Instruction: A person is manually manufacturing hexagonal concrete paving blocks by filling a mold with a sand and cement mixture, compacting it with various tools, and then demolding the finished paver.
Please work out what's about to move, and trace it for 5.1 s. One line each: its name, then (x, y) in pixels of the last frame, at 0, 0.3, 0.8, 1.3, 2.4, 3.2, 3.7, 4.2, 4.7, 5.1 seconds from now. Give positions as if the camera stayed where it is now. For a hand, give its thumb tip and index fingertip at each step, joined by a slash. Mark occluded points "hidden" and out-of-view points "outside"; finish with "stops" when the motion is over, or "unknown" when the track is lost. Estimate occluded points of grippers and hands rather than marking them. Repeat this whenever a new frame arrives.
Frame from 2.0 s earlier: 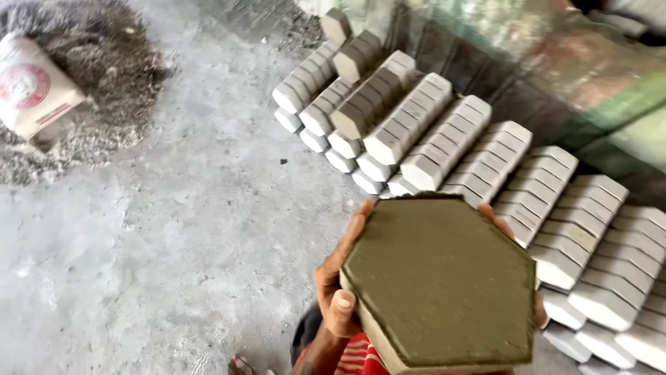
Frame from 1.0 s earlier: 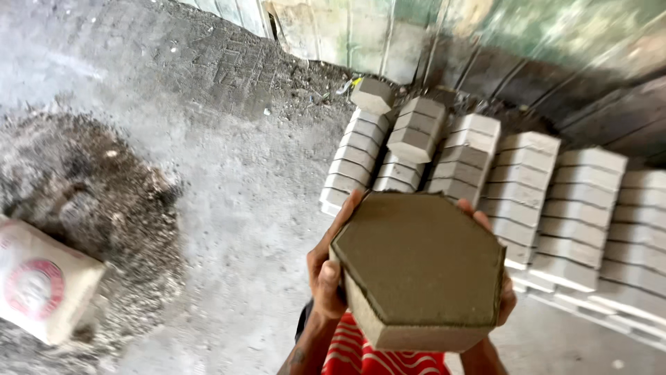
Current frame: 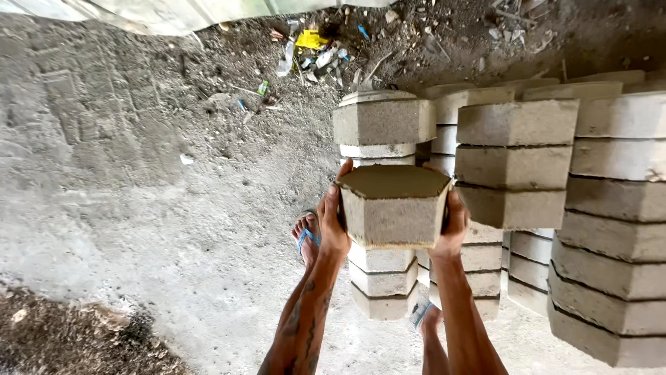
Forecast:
fresh hexagonal concrete paver: (393, 205) (388, 179) (385, 176) (384, 175) (383, 166) (391, 153) (391, 153) (391, 153) hidden hidden
brown hexagonal base plate: (393, 246) (389, 209) (385, 202) (385, 200) (384, 190) (376, 257) outside hidden hidden hidden
left hand: (333, 190)/(345, 165) (338, 164)/(348, 148) (337, 163)/(348, 163) (340, 157)/(350, 162) (327, 156)/(337, 151) (356, 277)/(317, 251) outside unknown
right hand: (449, 195)/(435, 194) (438, 174)/(429, 177) (434, 164)/(427, 171) (436, 165)/(430, 172) (432, 147)/(422, 156) (425, 263)/(410, 245) outside unknown

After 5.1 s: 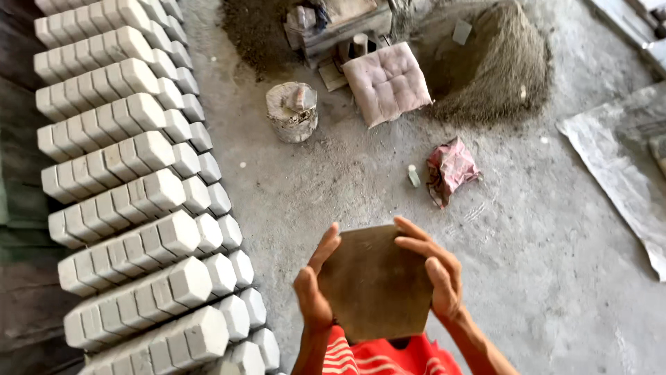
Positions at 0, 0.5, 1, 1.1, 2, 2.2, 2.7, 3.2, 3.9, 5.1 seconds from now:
brown hexagonal base plate: (375, 283) (378, 63) outside outside outside outside outside outside outside outside
square metal mold with hexagonal cavity: (360, 48) (360, 48) (360, 48) (360, 48) (360, 48) (360, 48) (360, 48) (360, 48) (360, 48) (363, 67)
left hand: (300, 274)/(337, 247) (337, 44)/(362, 57) outside outside outside (348, 6)/outside (354, 12)/(346, 4) (348, 2)/outside (345, 7)/(341, 2) (332, 59)/(333, 69)
right hand: (430, 265)/(395, 247) (420, 44)/(396, 50) outside outside outside (352, 1)/outside (359, 7)/outside (360, 14)/(356, 11) (353, 24)/(347, 2) (387, 61)/(390, 60)

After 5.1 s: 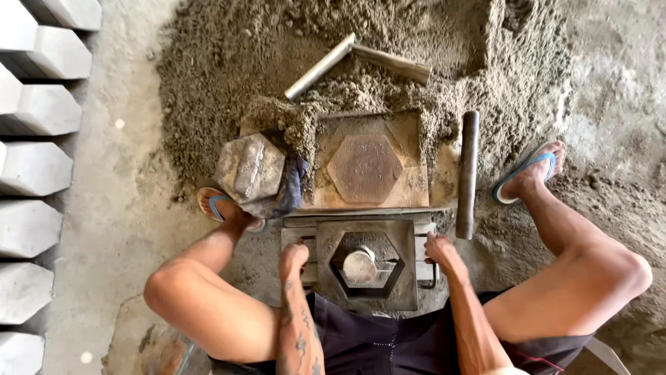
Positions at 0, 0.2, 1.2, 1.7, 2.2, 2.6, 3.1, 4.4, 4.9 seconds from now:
square metal mold with hexagonal cavity: (366, 265) (370, 267) (371, 156) (367, 161) stops
pale wooden scraper board: (319, 67) (319, 67) (319, 67) (319, 67) (319, 67) (327, 59) outside (322, 47) (337, 104)
darker wooden scraper board: (392, 64) (392, 64) (392, 64) (392, 64) (392, 64) (387, 65) outside (412, 57) (406, 81)
left hand: (300, 248)/(301, 256) (288, 230)/(287, 248) (299, 121)/(290, 140) (389, 143)/(397, 116) (385, 112)/(389, 104) (324, 66)/(317, 56) outside (326, 57)/(328, 46) (332, 128)/(327, 100)
right hand: (420, 255)/(428, 252) (451, 230)/(442, 249) (436, 119)/(433, 121) (429, 123)/(387, 120) (411, 94)/(407, 85) (399, 70)/(399, 61) outside (411, 71)/(409, 70) (408, 111)/(403, 95)

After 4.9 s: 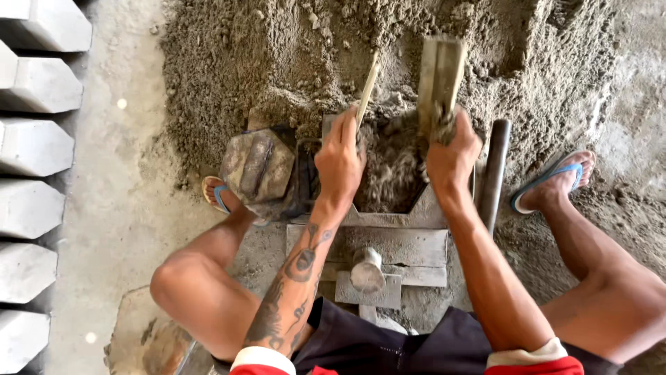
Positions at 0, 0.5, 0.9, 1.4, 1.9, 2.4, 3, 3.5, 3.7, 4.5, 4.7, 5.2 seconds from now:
pale wooden scraper board: (360, 112) (365, 160) (324, 179) (323, 176) (339, 127) (326, 169) (348, 140) (330, 175) (332, 169) (365, 149) (361, 166) (364, 158)
darker wooden scraper board: (440, 94) (412, 125) (406, 81) (382, 91) (430, 115) (393, 146) (415, 204) (525, 107) (472, 110) (416, 136) (420, 119) (405, 164)
left hand: (352, 138)/(350, 109) (365, 179)/(371, 161) (335, 194)/(326, 186) (336, 195)/(325, 186) (351, 142)/(339, 134) (331, 177)/(319, 161) (355, 138)/(364, 123) (330, 174)/(321, 162) (336, 175)/(324, 164) (361, 153)/(357, 140) (362, 169)/(370, 152) (366, 168)/(356, 157)
right hand: (439, 127)/(435, 109) (432, 135)/(416, 128) (414, 75)/(412, 73) (390, 99)/(384, 102) (436, 136)/(434, 131) (416, 156)/(403, 149) (439, 194)/(437, 197) (533, 105)/(522, 90) (480, 102)/(470, 96) (440, 153)/(437, 144) (439, 136)/(429, 133) (423, 193)/(423, 183)

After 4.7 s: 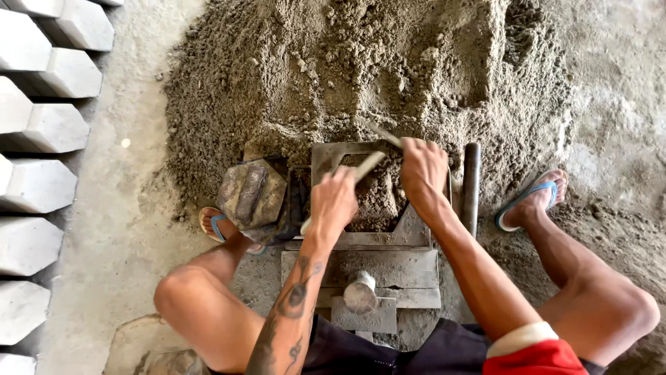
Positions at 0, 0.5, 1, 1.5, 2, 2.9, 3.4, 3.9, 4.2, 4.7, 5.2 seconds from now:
pale wooden scraper board: (349, 185) (351, 178) (357, 171) (358, 178) (324, 100) (329, 104) stops
darker wooden scraper board: (401, 143) (390, 183) (389, 208) (399, 162) (442, 85) (397, 105) stops
hexagonal press lid with reddish handle: (166, 366) (166, 366) (166, 366) (166, 366) (166, 366) (166, 366) (166, 366) (166, 366) (237, 302) (139, 329) (375, 191)
left hand: (349, 187)/(356, 173) (353, 187)/(343, 177) (363, 165)/(378, 163) (355, 194)/(349, 175) (323, 106)/(323, 94) (410, 194)/(432, 152) (396, 218)/(408, 172) (149, 343)/(94, 349) (224, 317)/(205, 306) (147, 353)/(129, 349) (371, 195)/(389, 166)
right hand: (418, 157)/(409, 154) (407, 208)/(406, 200) (401, 209)/(403, 210) (417, 183)/(414, 176) (445, 104)/(442, 94) (404, 181)/(407, 136) (423, 161)/(424, 148) (113, 358)/(131, 332) (243, 307)/(225, 289) (117, 359)/(119, 337) (395, 161)/(404, 184)

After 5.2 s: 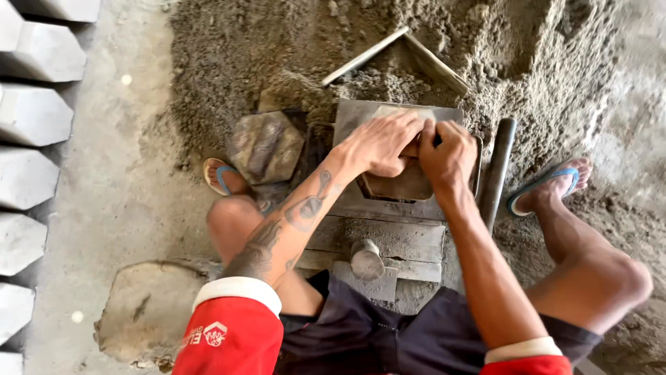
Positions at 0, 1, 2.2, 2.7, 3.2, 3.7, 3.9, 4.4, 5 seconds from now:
hexagonal press lid with reddish handle: (401, 154) (389, 161) (391, 154) (387, 156) stops
dark metal pipe: (495, 177) (495, 177) (591, 89) (424, 119) (408, 161) (417, 182) (415, 183) (391, 184) (417, 199)
left hand: (400, 157)/(423, 127) (384, 172)/(397, 155) (369, 184)/(370, 118) (365, 183)/(370, 124) (364, 188)/(371, 124) (362, 186)/(369, 123) (362, 188)/(369, 124) (363, 190)/(370, 126) (370, 191)/(374, 127)
right hand: (430, 123)/(435, 148) (421, 142)/(422, 162) (538, 170)/(454, 216) (425, 144)/(406, 184) (407, 169)/(396, 209) (418, 183)/(403, 220) (412, 182)/(397, 221) (391, 184)/(379, 222) (413, 195)/(402, 230)

